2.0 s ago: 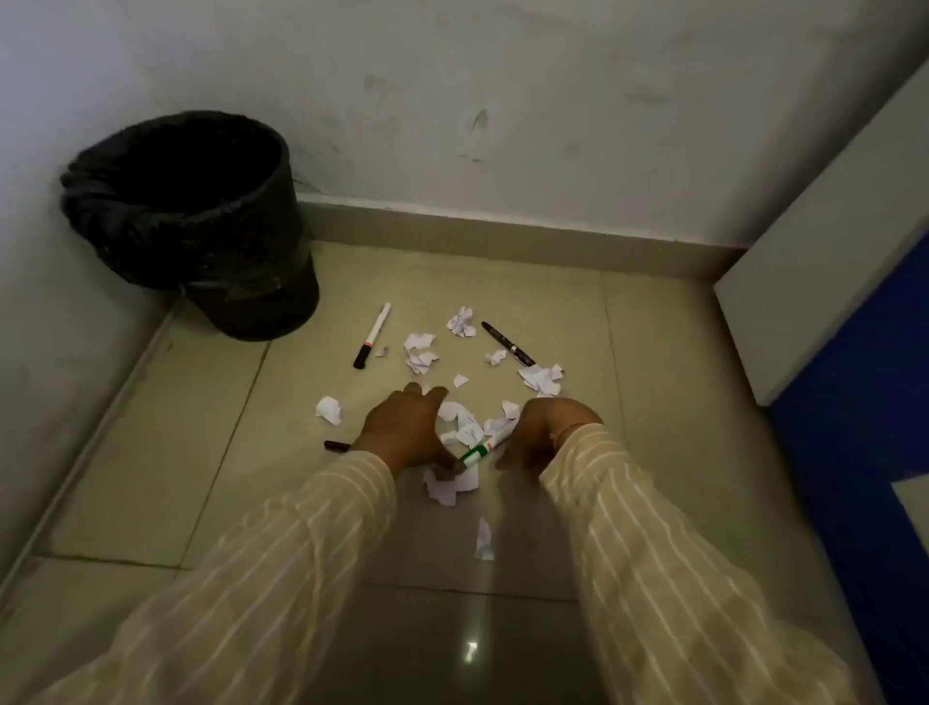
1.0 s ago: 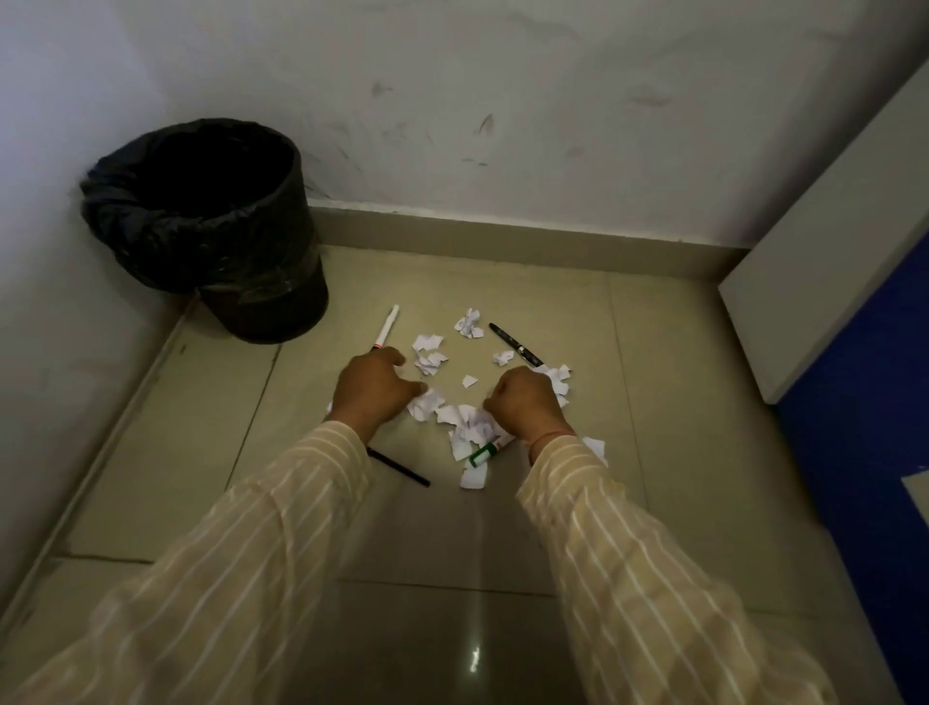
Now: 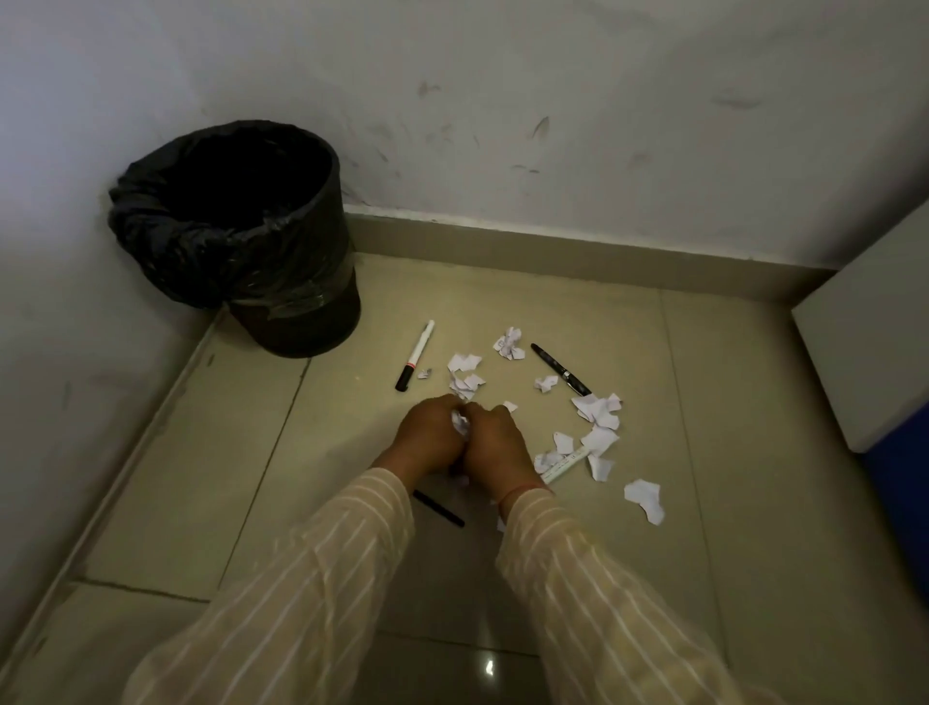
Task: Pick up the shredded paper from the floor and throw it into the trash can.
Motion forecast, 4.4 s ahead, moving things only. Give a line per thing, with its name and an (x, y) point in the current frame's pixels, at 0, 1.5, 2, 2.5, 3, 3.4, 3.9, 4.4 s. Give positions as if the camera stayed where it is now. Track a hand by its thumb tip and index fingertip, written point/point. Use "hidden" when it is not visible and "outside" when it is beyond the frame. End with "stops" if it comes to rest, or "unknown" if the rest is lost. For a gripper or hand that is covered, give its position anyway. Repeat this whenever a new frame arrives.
white paper scraps: (578, 451) (578, 451) (578, 451) (578, 451) (578, 451) (578, 451) (578, 451) (522, 450)
white marker with green cap: (559, 468) (559, 468) (559, 468) (559, 468) (566, 485) (580, 508) (609, 588) (609, 588)
left hand: (465, 432)/(464, 415) (317, 191)/(341, 147) (506, 444)/(511, 411) (545, 549)/(512, 445) (469, 465)/(477, 434) (476, 459)/(482, 420) (464, 432)/(427, 415) (467, 421)/(463, 382)
right hand: (452, 469)/(462, 418) (358, 243)/(367, 217) (598, 467)/(592, 451) (603, 506)/(599, 489) (581, 479)/(564, 450) (541, 492)/(561, 481) (604, 477)/(626, 468) (588, 457)/(593, 433)

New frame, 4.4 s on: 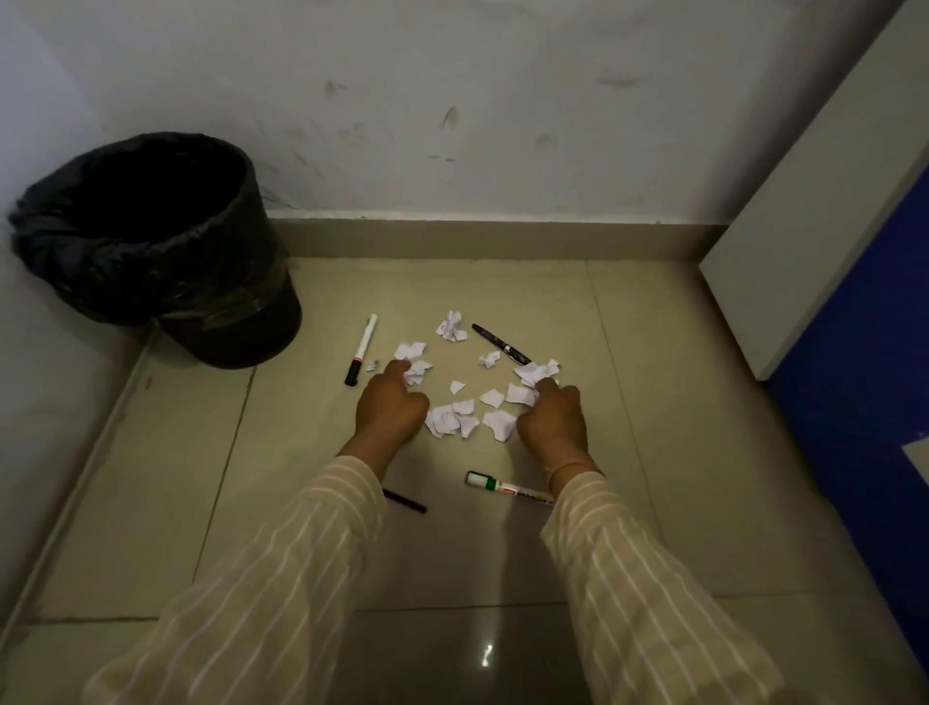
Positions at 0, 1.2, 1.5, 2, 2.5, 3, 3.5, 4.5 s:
white paper scraps: (467, 419) (433, 429) (419, 360) (95, 72) hidden hidden hidden hidden
white paper scraps: (537, 372) (537, 372) (537, 372) (537, 372) (537, 372) (537, 372) (537, 372) (456, 357)
left hand: (415, 401)/(409, 367) (425, 441)/(431, 439) (408, 365)/(419, 359) (123, 91)/(142, 137) (77, 145)/(88, 153) (368, 318)/(368, 304) (374, 365)/(374, 339) (415, 378)/(414, 350)
right hand: (532, 418)/(536, 397) (437, 434)/(444, 444) (430, 382)/(422, 369) (98, 107)/(155, 141) (146, 166)/(158, 167) (449, 363)/(449, 351) (488, 409)/(509, 382) (457, 379)/(464, 365)

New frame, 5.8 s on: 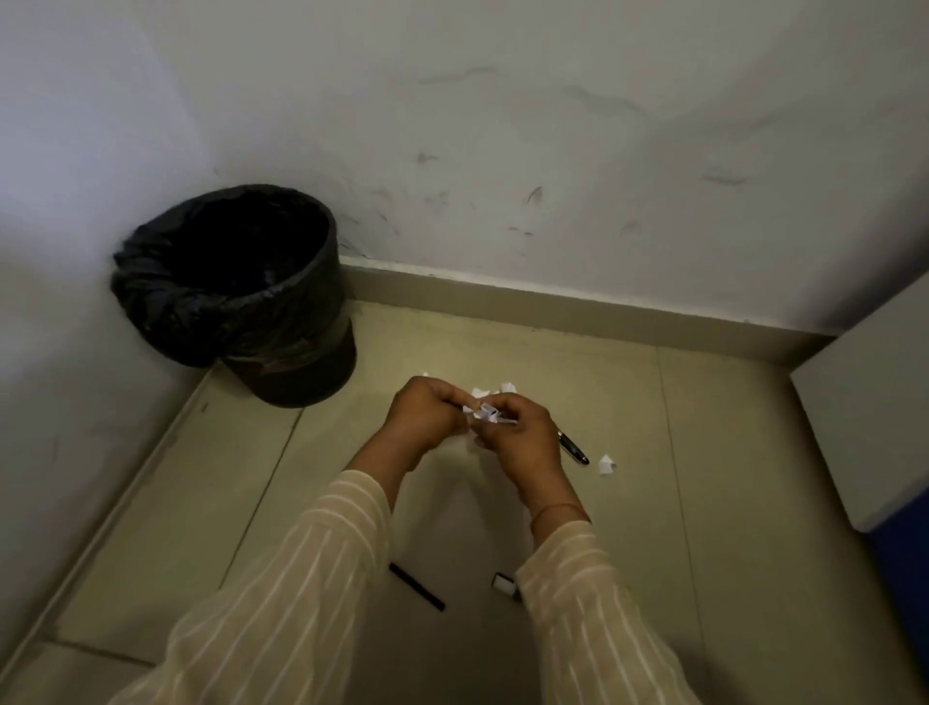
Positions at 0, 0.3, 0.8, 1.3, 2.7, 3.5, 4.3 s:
white paper scraps: (485, 413) (392, 270) (219, 257) hidden hidden hidden hidden
white paper scraps: (495, 402) (495, 402) (495, 402) (495, 402) (474, 394) (500, 451) (489, 449)
left hand: (470, 428)/(480, 414) (380, 300)/(392, 275) (183, 229)/(208, 205) (419, 327)/(443, 315) (465, 415)/(451, 392) (471, 446)/(484, 414) (474, 499)/(467, 425)
right hand: (471, 423)/(478, 419) (386, 290)/(393, 272) (257, 242)/(249, 217) (465, 367)/(461, 351) (472, 418)/(477, 394) (594, 460)/(587, 446) (497, 478)/(503, 440)

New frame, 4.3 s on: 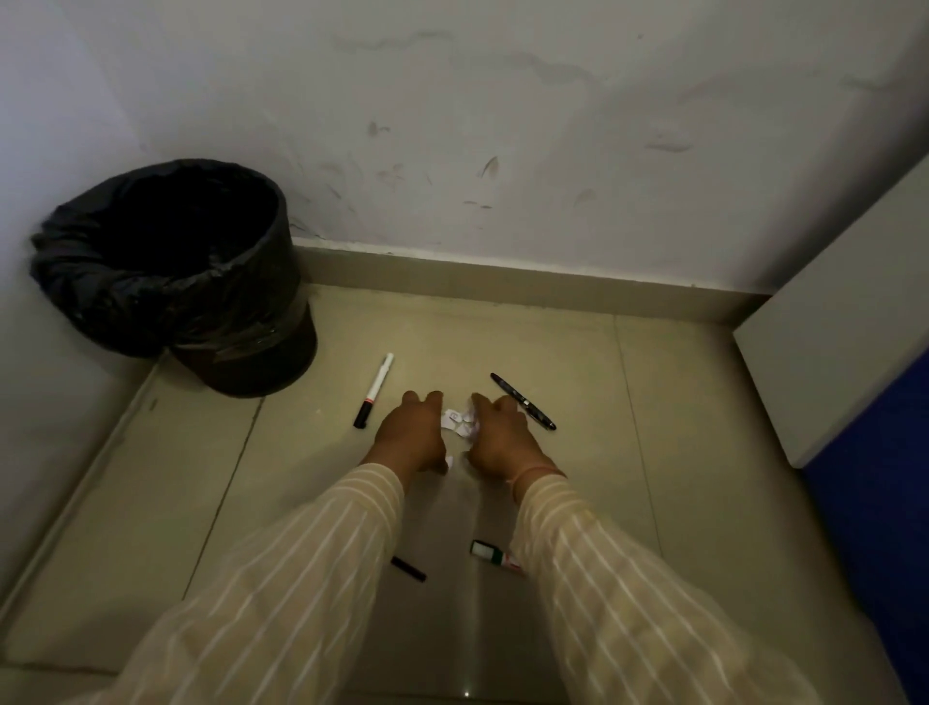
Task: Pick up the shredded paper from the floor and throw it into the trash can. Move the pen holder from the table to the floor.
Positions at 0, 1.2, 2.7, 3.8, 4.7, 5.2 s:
white paper scraps: (459, 423) (319, 230) hidden hidden hidden hidden
cream octagonal pen holder: hidden hidden hidden hidden (501, 157) (447, 376)
left hand: (448, 472)/(435, 402) (317, 236)/(318, 227) unknown
right hand: (468, 451)/(473, 413) (319, 247)/(324, 233) unknown

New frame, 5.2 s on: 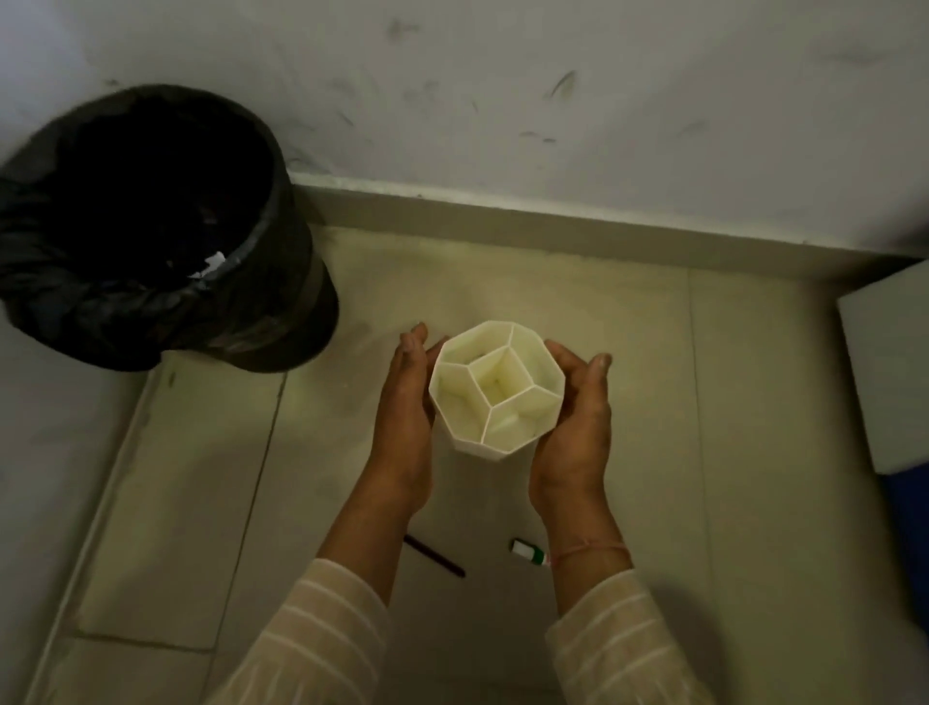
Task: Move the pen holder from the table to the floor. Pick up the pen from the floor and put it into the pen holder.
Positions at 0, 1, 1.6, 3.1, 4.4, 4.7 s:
white marker with black cap: hidden (408, 359) (412, 360) (491, 266) stops
black pen with silver markings: hidden (567, 376) (581, 367) (510, 271) stops
white marker with green cap: (536, 554) (536, 554) (536, 554) (540, 548) (515, 340) (515, 340)
slim black pen: (430, 552) (430, 552) (430, 552) (430, 552) (439, 443) (440, 316)
cream octagonal pen holder: (496, 388) (492, 416) stops
left hand: (416, 332)/(431, 323) (404, 367)/(387, 358) (397, 397)/(389, 389) (383, 456)/(353, 429) (401, 383)/(353, 324) (404, 387)/(391, 358)
right hand: (601, 362)/(545, 351) (583, 395)/(590, 387) (610, 364)/(604, 365) (535, 577)/(545, 531) (569, 377)/(565, 394) (571, 410)/(567, 414)

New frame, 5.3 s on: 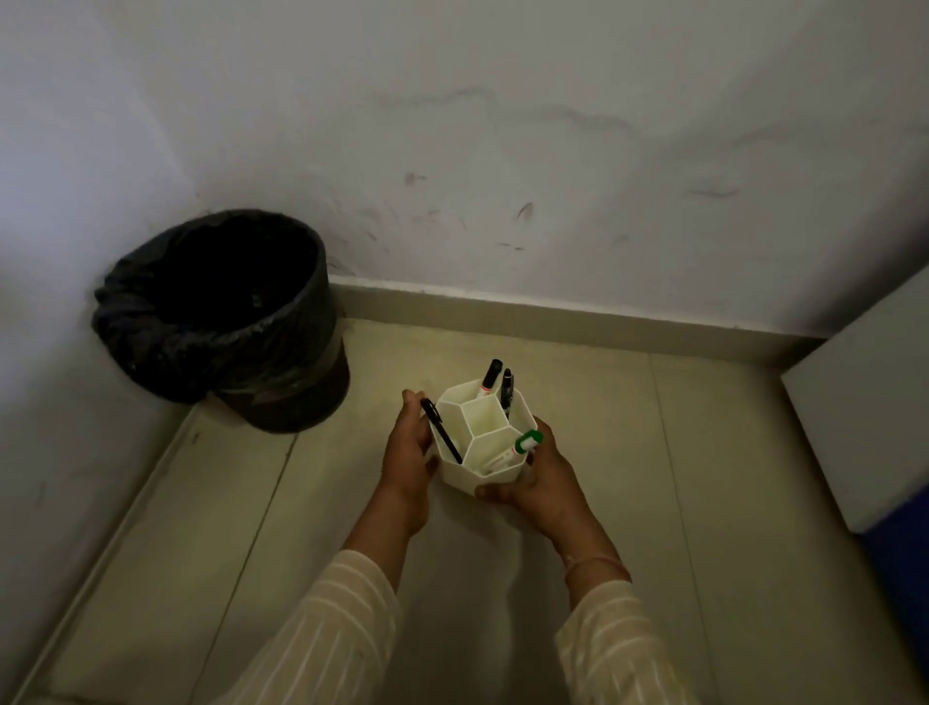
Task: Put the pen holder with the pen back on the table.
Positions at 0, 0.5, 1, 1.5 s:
cream octagonal pen holder: (482, 435) (545, 190) hidden hidden
left hand: (412, 391)/(445, 398) (408, 74)/(452, 142) unknown
right hand: (474, 500)/(513, 418) (551, 271)/(609, 147) unknown

